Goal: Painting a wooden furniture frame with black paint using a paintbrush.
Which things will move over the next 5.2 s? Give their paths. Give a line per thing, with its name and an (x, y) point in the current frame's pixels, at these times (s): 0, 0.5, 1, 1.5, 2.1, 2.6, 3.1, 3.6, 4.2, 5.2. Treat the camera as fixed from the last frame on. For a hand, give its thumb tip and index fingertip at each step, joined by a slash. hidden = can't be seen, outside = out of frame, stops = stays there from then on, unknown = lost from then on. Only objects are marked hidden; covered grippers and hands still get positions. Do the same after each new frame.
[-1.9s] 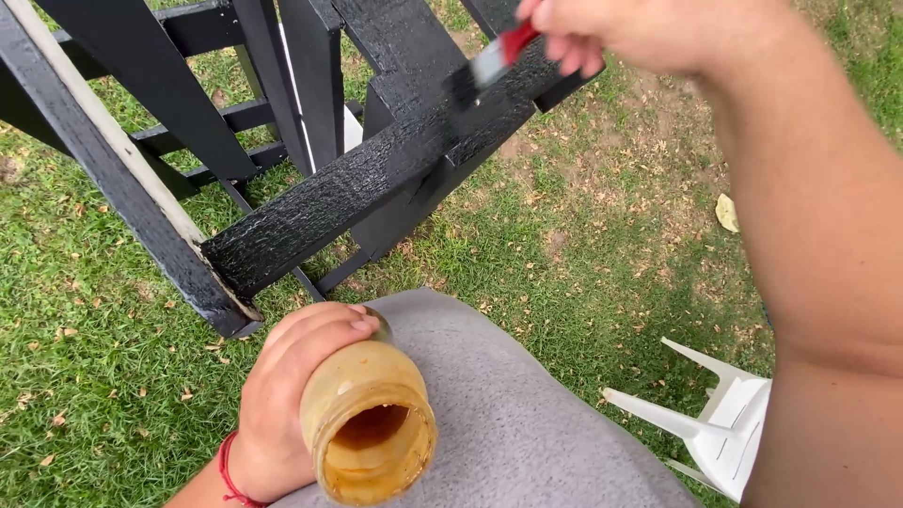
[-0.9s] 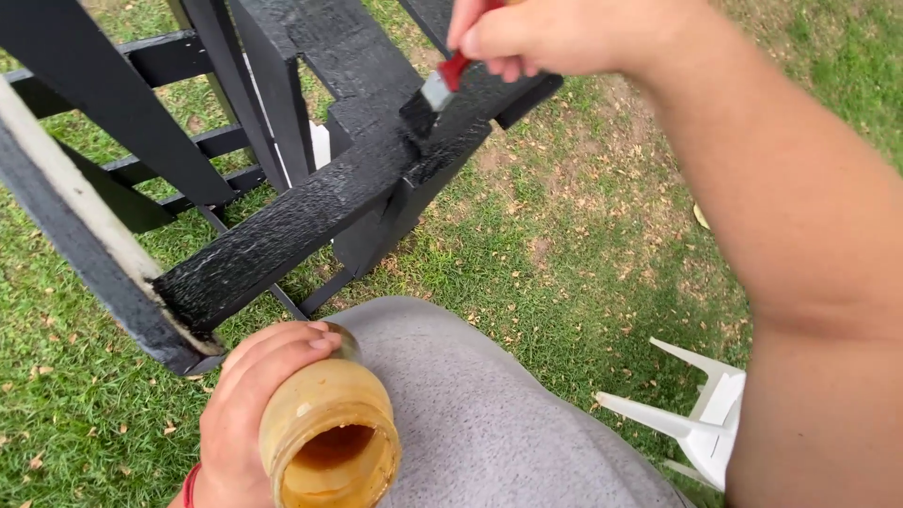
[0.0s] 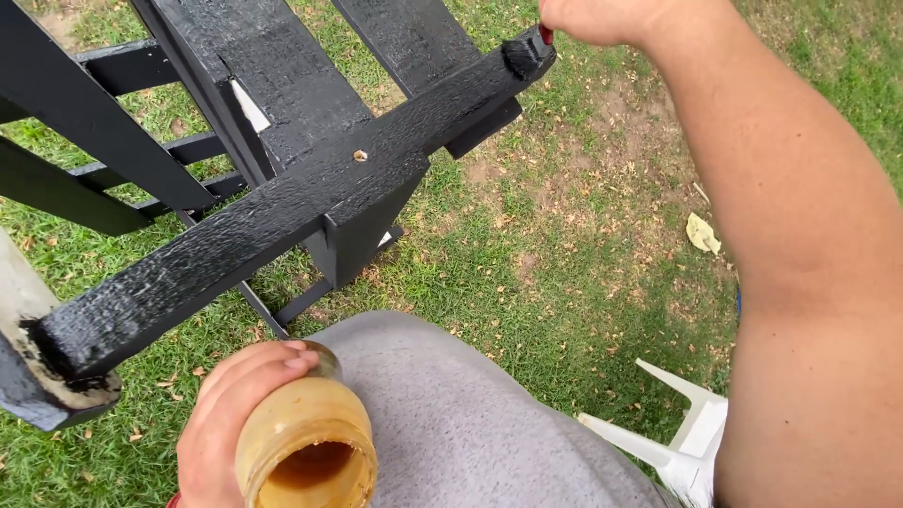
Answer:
red-handled paintbrush: hidden hidden hidden (603, 151) (362, 391) (305, 373) (492, 494) outside outside outside
glass jar of amber liquid: (306, 437) (423, 401) (469, 398) (445, 409) outside outside outside outside outside outside
left hand: (297, 409)/(306, 360) (419, 376)/(408, 336) (462, 373)/(450, 334) (459, 410)/(415, 352) outside outside outside outside outside outside

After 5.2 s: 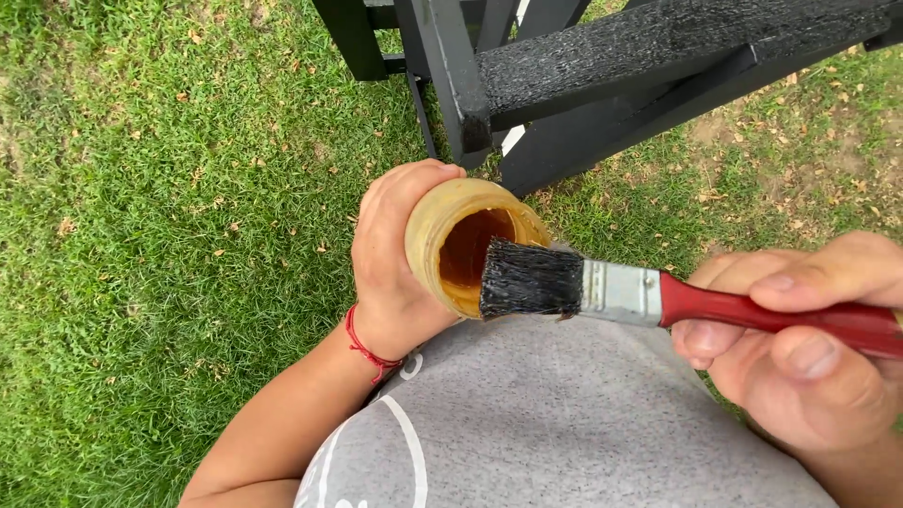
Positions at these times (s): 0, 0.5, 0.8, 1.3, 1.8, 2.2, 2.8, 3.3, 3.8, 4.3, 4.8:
red-handled paintbrush: (691, 302) (734, 253) (744, 215) (757, 233) (572, 192) (618, 194) (700, 165) (553, 208) (603, 280) (541, 192) (578, 186)
glass jar of amber liquid: (474, 247) (497, 247) (483, 237) (432, 242) (384, 281) (385, 309) (365, 311) (268, 297) (257, 290) (367, 289) (309, 230)
left hand: (502, 250)/(452, 180) (537, 256)/(484, 180) (535, 272)/(471, 174) (493, 266)/(431, 182) (449, 294)/(376, 218) (458, 312)/(379, 245) (441, 316)/(365, 242) (344, 315)/(290, 233) (340, 316)/(280, 224) (434, 315)/(371, 215) (373, 279)/(334, 156)
right hand: (796, 346)/(767, 297) outside/(808, 236) (878, 177)/(795, 204) (795, 289)/(774, 234) (591, 222)/(585, 214) (623, 218)/(620, 218) (683, 194)/(687, 190) (549, 242)/(548, 233) (585, 336)/(563, 320) (546, 212)/(543, 207) (572, 210)/(576, 191)

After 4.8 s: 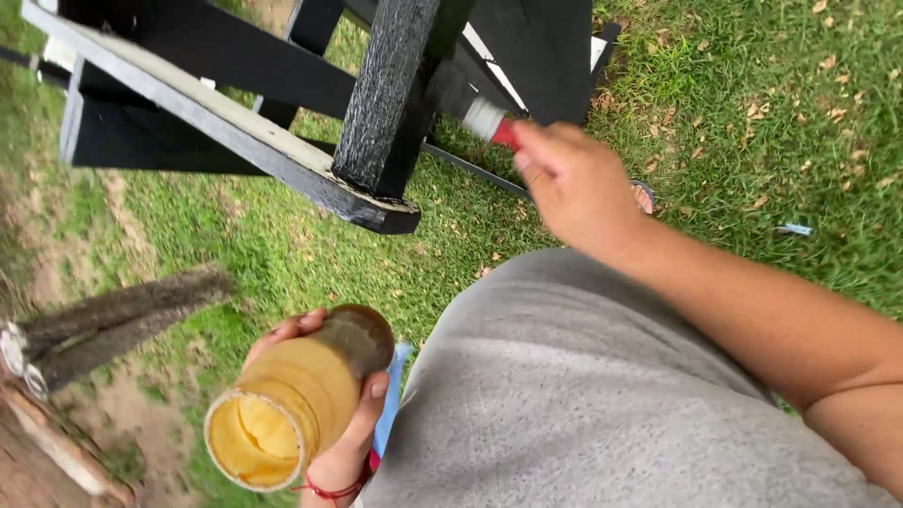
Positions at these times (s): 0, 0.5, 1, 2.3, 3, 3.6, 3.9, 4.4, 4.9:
red-handled paintbrush: (505, 133) (504, 183) (484, 177) (462, 189) (510, 83) (453, 176) (488, 169) (473, 146) (496, 111)
glass jar of amber liquid: (299, 397) (270, 383) (289, 379) (272, 398) (242, 407) (234, 398) (240, 389) (238, 390) (255, 367)
left hand: (378, 383)/(278, 336) (348, 377)/(243, 335) (369, 377)/(266, 328) (350, 394)/(253, 347) (320, 395)/(227, 349) (315, 387)/(223, 336) (321, 380)/(229, 326) (318, 378)/(225, 328) (326, 387)/(255, 310)
right hand: (520, 156)/(511, 136) (520, 188)/(507, 179) (506, 178)/(491, 171) (498, 200)/(471, 182) (558, 108)/(525, 92) (493, 206)/(458, 170) (520, 188)/(483, 163) (509, 173)/(470, 149) (512, 128)/(504, 159)

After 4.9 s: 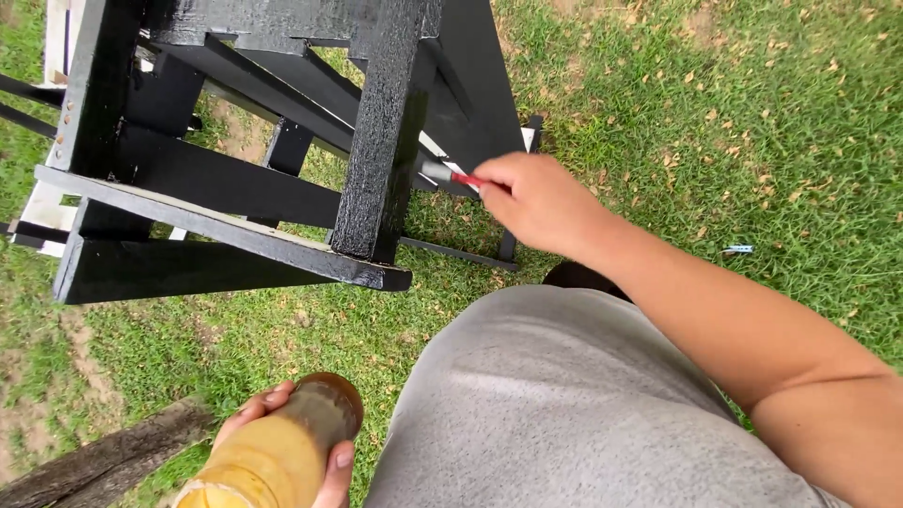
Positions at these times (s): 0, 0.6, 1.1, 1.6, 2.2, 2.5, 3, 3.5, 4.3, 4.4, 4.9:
red-handled paintbrush: (463, 178) (472, 106) (461, 142) (468, 170) (455, 89) (490, 98) (489, 120) (496, 140) (480, 119) (499, 133) (487, 155)
glass jar of amber liquid: (277, 450) (276, 461) (267, 464) (257, 466) (251, 472) (250, 473) (255, 475) (264, 454) (261, 449) stops
left hand: (349, 458)/(271, 393) (346, 461)/(260, 402) (336, 460)/(254, 411) (326, 458)/(244, 409) (324, 461)/(239, 418) (322, 462)/(237, 417) (325, 465)/(242, 420) (332, 452)/(252, 400) (323, 458)/(265, 400) (322, 457)/(261, 404) (324, 451)/(249, 396)
right hand: (478, 188)/(477, 214) (482, 121)/(463, 116) (469, 158)/(456, 168) (479, 187)/(465, 197) (465, 103)/(450, 122) (509, 118)/(497, 137) (488, 138)/(496, 156) (505, 147)/(511, 168) (487, 136)/(486, 149) (506, 147)/(500, 156) (498, 168)/(501, 189)

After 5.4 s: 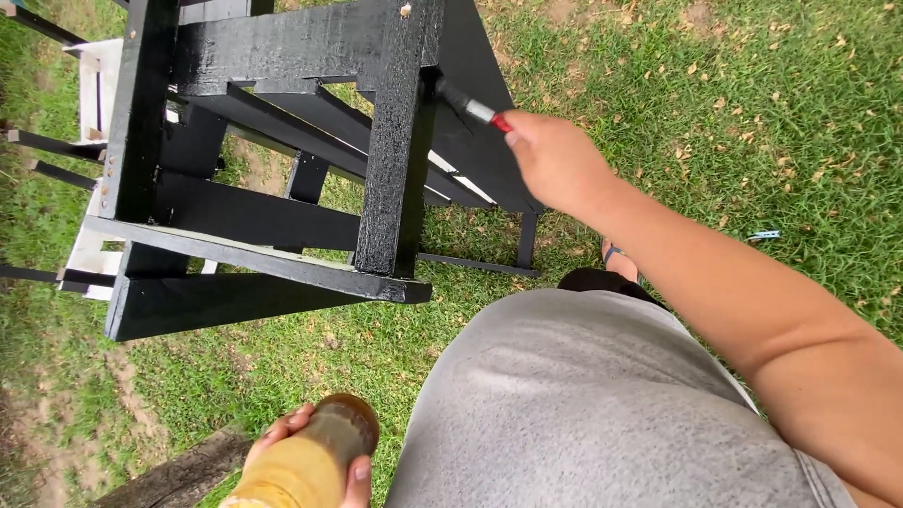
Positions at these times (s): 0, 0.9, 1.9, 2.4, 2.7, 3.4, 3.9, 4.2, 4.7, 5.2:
red-handled paintbrush: (499, 123) (456, 57) (499, 117) (518, 123) (465, 243) (479, 224) (478, 242) (496, 238) (491, 236) (474, 251)
glass jar of amber liquid: (308, 459) (323, 445) (322, 447) (336, 438) (347, 434) (366, 434) (363, 428) (361, 433) (361, 436) (366, 426)
left hand: (370, 469)/(301, 410) (382, 452)/(300, 400) (385, 444)/(313, 391) (400, 446)/(321, 386) (409, 444)/(335, 385) (427, 438)/(351, 391) (425, 433)/(347, 388) (420, 438)/(343, 390) (419, 439)/(348, 391) (426, 429)/(352, 384)
right hand: (510, 139)/(503, 143) (525, 63)/(503, 72) (529, 139)/(520, 140) (538, 130)/(549, 144) (491, 248)/(475, 239) (497, 227)/(478, 227) (499, 243)/(494, 253) (512, 237)/(514, 253) (506, 238)/(502, 246) (500, 247)/(477, 249)

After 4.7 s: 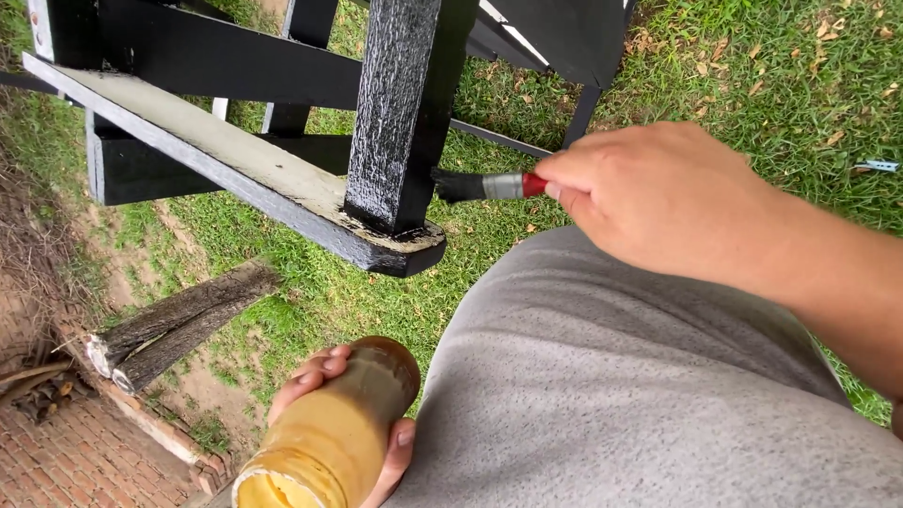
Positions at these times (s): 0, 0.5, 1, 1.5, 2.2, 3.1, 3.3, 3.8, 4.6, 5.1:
red-handled paintbrush: (532, 183) (501, 213) (577, 80) (523, 76) (538, 46) (573, 22) (523, 13) outside (600, 64) (404, 188)
glass jar of amber liquid: (327, 429) (332, 426) (327, 437) (311, 438) (295, 420) (290, 423) (290, 418) (297, 423) (293, 427) (284, 450)
left hand: (396, 435)/(317, 372) (403, 431)/(321, 370) (398, 442)/(309, 382) (382, 444)/(297, 382) (357, 431)/(277, 363) (353, 428)/(272, 368) (355, 428)/(276, 363) (366, 433)/(281, 379) (357, 432)/(278, 373) (356, 447)/(269, 397)
right hand: (553, 194)/(544, 197) (540, 218)/(507, 207) (608, 82)/(601, 98) (564, 83)/(570, 117) (553, 67)/(537, 40) (589, 90)/(556, 79) (540, 72)/(512, 27) (567, 9)/outside (625, 99)/(602, 115) (423, 153)/(392, 176)

